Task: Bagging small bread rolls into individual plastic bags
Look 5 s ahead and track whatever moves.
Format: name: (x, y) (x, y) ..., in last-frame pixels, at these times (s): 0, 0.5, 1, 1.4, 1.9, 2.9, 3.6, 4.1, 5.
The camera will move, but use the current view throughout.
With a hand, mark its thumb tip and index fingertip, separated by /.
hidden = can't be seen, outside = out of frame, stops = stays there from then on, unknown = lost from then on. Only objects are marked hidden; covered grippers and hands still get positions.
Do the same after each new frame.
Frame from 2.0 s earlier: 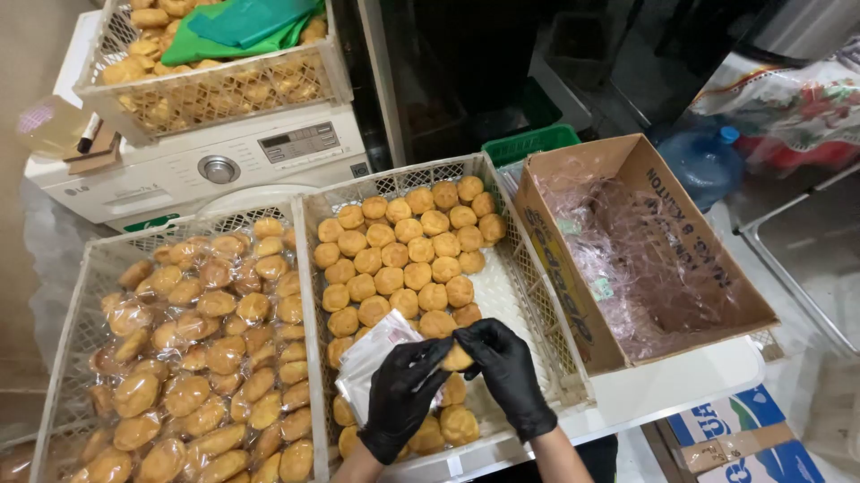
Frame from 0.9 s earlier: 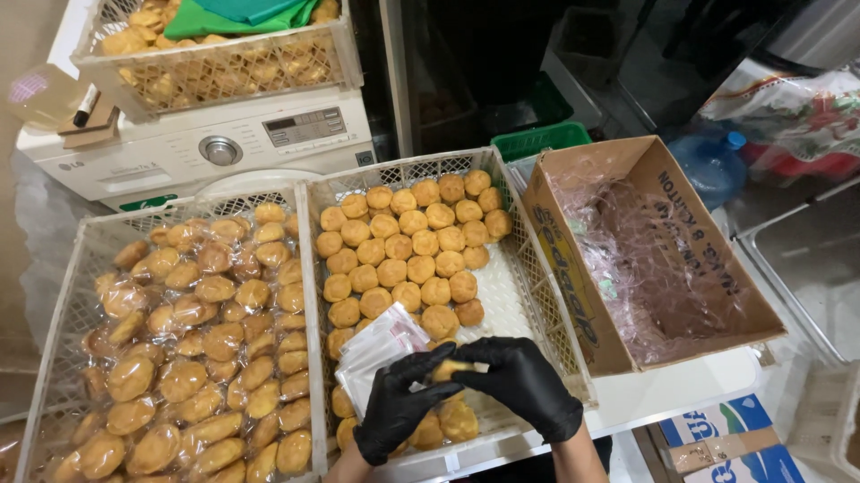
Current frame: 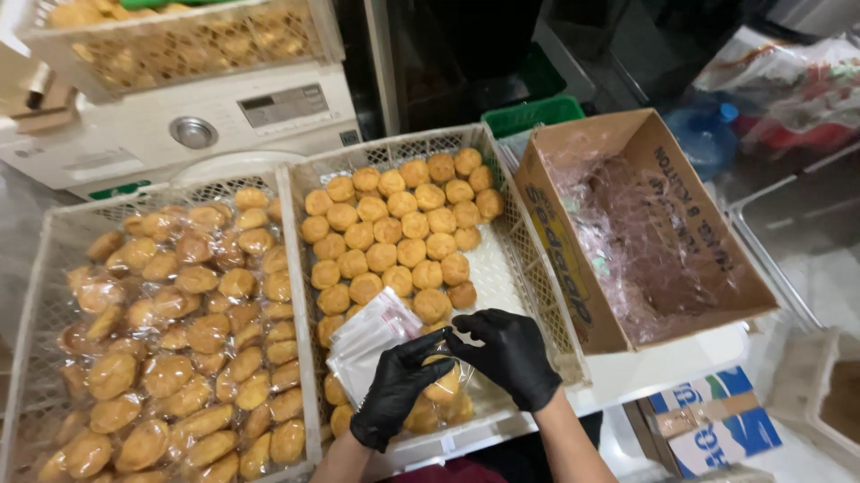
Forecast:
small golden bread roll: (441, 380) (452, 390) (450, 378) (450, 407) hidden hidden hidden hidden hidden
small clear plastic bag: (442, 372) (454, 386) (451, 380) (450, 402) hidden hidden hidden hidden hidden
small golden bread roll: hidden hidden hidden hidden hidden hidden hidden (440, 335) (348, 358)
small clear plastic bag: hidden hidden hidden hidden hidden hidden hidden (347, 363) (328, 381)
left hand: (452, 366)/(449, 330) (457, 372)/(460, 331) (445, 349)/(462, 332) (418, 386)/(424, 393) (289, 251)/(278, 227) (382, 345)/(370, 318) (368, 336)/(375, 326) (353, 365)/(353, 350) (351, 380)/(314, 358)
right hand: (446, 336)/(454, 325) (681, 290)/(678, 282) (475, 394)/(500, 386) (478, 386)/(469, 390) (483, 382)/(477, 377) (645, 288)/(631, 261) (630, 259)/(619, 268) (441, 319)/(437, 290) (374, 367)/(365, 333)

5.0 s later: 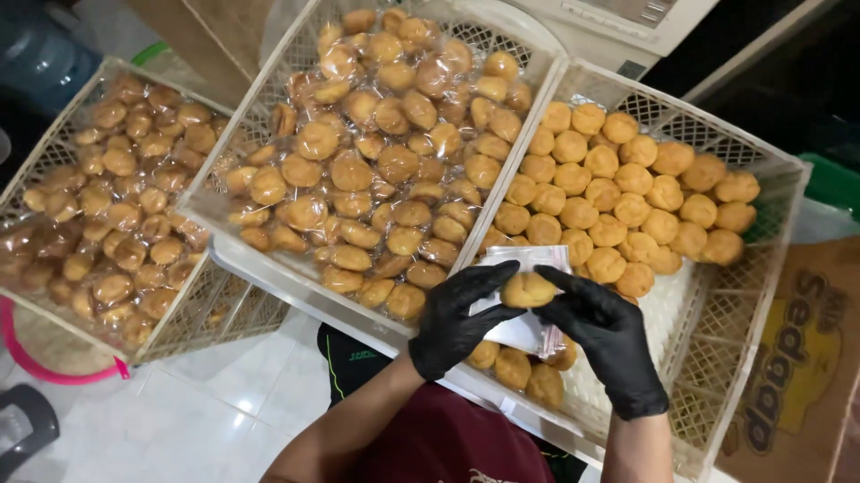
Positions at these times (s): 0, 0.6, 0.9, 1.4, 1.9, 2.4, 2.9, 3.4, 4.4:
small golden bread roll: (529, 288) (526, 271) (523, 267) (505, 264) (513, 270) (523, 292) (528, 310) (547, 330) (538, 335)
small clear plastic bag: (505, 295) (503, 277) (494, 276) (483, 272) (502, 274) (520, 292) (531, 307) (549, 330) (544, 333)
left hand: (522, 309)/(512, 267) (507, 294)/(505, 258) (503, 298)/(499, 252) (505, 295)/(497, 240) (528, 297)/(523, 247) (540, 316)/(539, 269) (553, 309)/(553, 269) (561, 354)/(569, 301) (561, 366)/(565, 328)
right hand: (540, 311)/(553, 277) (534, 284)/(540, 259) (537, 269)/(546, 242) (513, 279)/(518, 243) (532, 289)/(530, 261) (540, 303)/(537, 289) (555, 295)/(566, 284) (571, 342)/(570, 321) (552, 342)/(559, 335)

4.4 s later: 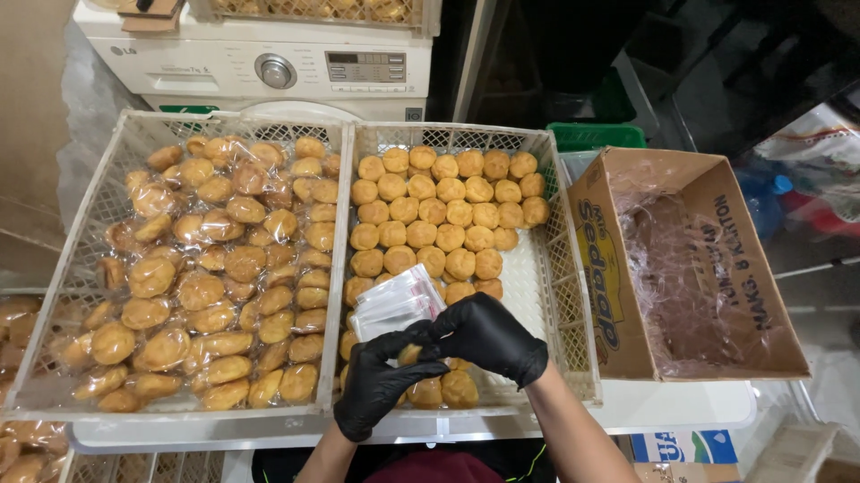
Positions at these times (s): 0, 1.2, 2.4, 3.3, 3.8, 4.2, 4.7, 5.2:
small golden bread roll: (411, 353) (439, 350) (276, 239) hidden hidden hidden hidden hidden
small clear plastic bag: (415, 349) (442, 348) (276, 239) hidden hidden hidden hidden hidden
small browned bread roll: (489, 288) (489, 288) (489, 288) (485, 290) (459, 306) (450, 312) (426, 333) (436, 375)
small clear plastic bag: hidden hidden hidden hidden (395, 325) (384, 327) (407, 351) (432, 380)
left hand: (443, 369)/(432, 336) (439, 341)/(440, 303) (302, 258)/(283, 221) (412, 317)/(401, 294) (393, 315)/(392, 296) (377, 325)/(373, 302) (425, 360)/(405, 324) (453, 393)/(442, 346)
right hand: (423, 353)/(426, 344) (709, 258)/(712, 237) (467, 349)/(457, 339) (476, 296)/(495, 274) (458, 318)/(461, 283) (455, 322)/(456, 287) (446, 347)/(438, 314) (460, 381)/(453, 367)

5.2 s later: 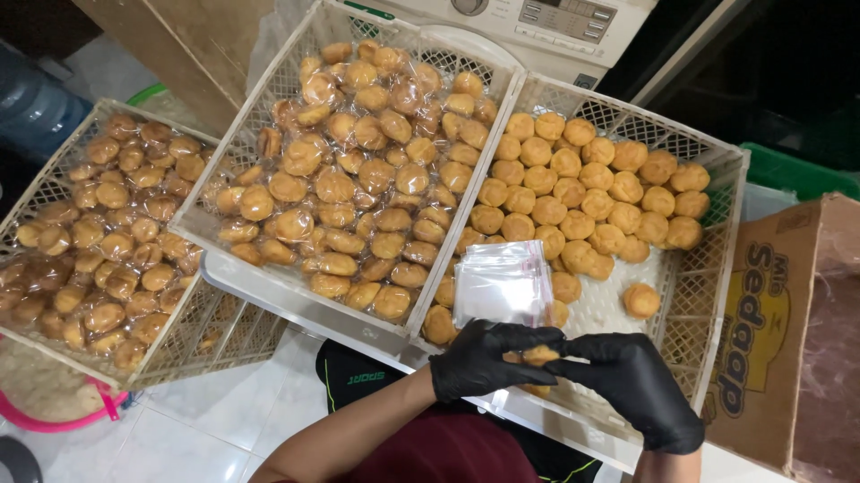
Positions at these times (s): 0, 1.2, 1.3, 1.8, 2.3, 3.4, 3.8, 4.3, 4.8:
small browned bread roll: (537, 356) (552, 366) (553, 355) (545, 345) (539, 304) hidden hidden hidden hidden
small clear plastic bag: (528, 358) (550, 365) (552, 356) (548, 343) (538, 304) hidden hidden hidden hidden
small golden bread roll: (641, 301) (641, 301) (641, 301) (641, 301) (641, 301) (624, 311) (571, 286) (578, 266) (552, 266)
small clear plastic bag: hidden hidden hidden hidden hidden hidden (505, 284) (514, 274) (518, 272)
left hand: (548, 380)/(556, 331) (562, 349)/(571, 314) (560, 336)/(572, 307) (542, 328)/(547, 323) (534, 301)/(545, 275) (539, 265)/(531, 241) (506, 267)/(506, 266) (520, 271)/(523, 244) (536, 296)/(529, 253)
right hand: (554, 371)/(551, 355) outside (829, 401)/outside (558, 357)/(581, 348) (580, 327)/(569, 324) (614, 315)/(641, 304) (549, 290)/(559, 263) (557, 278)/(594, 248) (554, 271)/(566, 247)

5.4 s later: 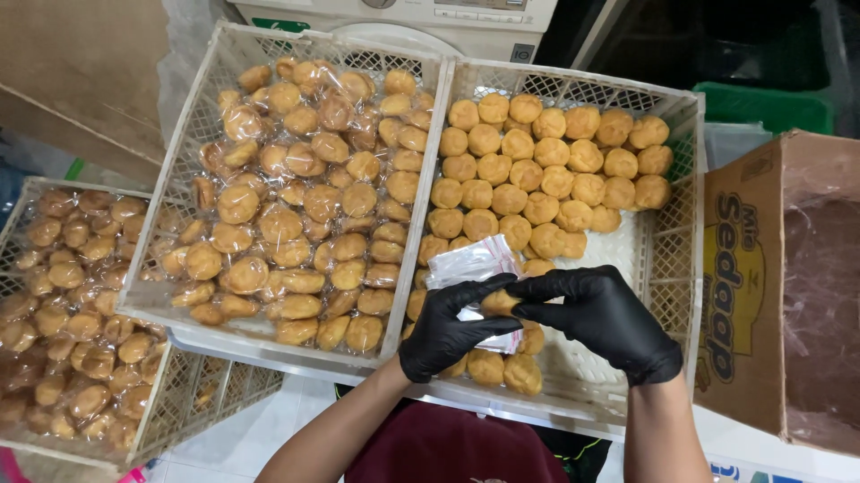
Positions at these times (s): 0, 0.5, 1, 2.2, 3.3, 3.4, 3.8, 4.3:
small golden bread roll: (501, 302) (496, 304) (541, 333) (583, 340) (419, 95) (413, 94) hidden hidden
small clear plastic bag: (486, 307) (491, 305) (543, 328) (583, 336) (418, 95) (413, 94) hidden hidden
left hand: (521, 327)/(511, 279) (529, 324)/(523, 281) (556, 328)/(563, 285) (586, 313)/(605, 288) (432, 109)/(424, 100) (411, 105)/(418, 85) (426, 119)/(439, 91) (492, 277)/(478, 234)
right hand: (515, 307)/(509, 290) (524, 312)/(508, 297) (560, 293)/(572, 284) (707, 360)/(725, 351) (570, 346)/(558, 340) (593, 344)/(583, 337) (604, 237)/(622, 212) (630, 208)/(649, 189)

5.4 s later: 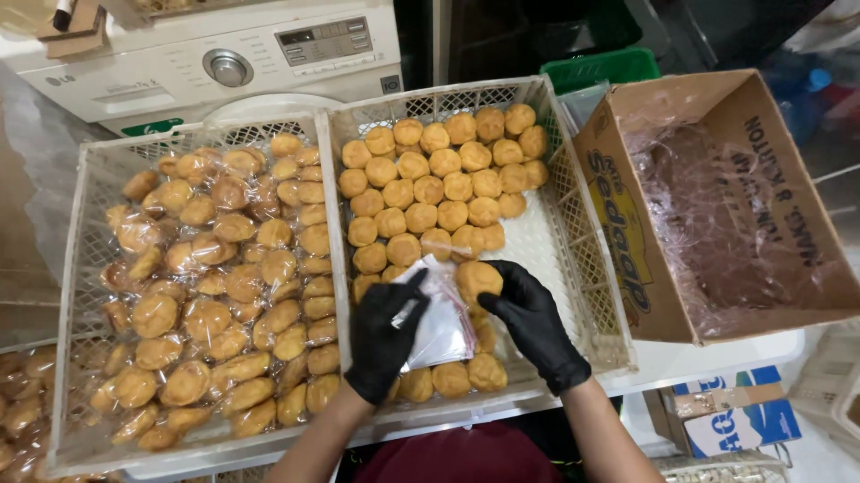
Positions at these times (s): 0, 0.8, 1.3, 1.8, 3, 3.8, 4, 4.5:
small golden bread roll: (478, 282) (499, 318) (489, 348) (473, 351) (487, 339) (354, 192) (279, 134) hidden
small clear plastic bag: (427, 306) (471, 328) (478, 352) (472, 350) (488, 336) (357, 191) (280, 135) hidden
left hand: (427, 298)/(424, 291) (495, 342)/(486, 297) (507, 366)/(503, 320) (499, 361)/(497, 324) (481, 315)/(497, 294) (353, 200)/(352, 172) (299, 135)/(288, 120) (319, 148)/(319, 128)
right hand: (477, 296)/(483, 264) (518, 341)/(511, 310) (501, 354)/(497, 343) (511, 355)/(472, 349) (549, 351)/(543, 348) (526, 312)/(518, 304) (548, 314)/(537, 305) (519, 245)/(524, 232)

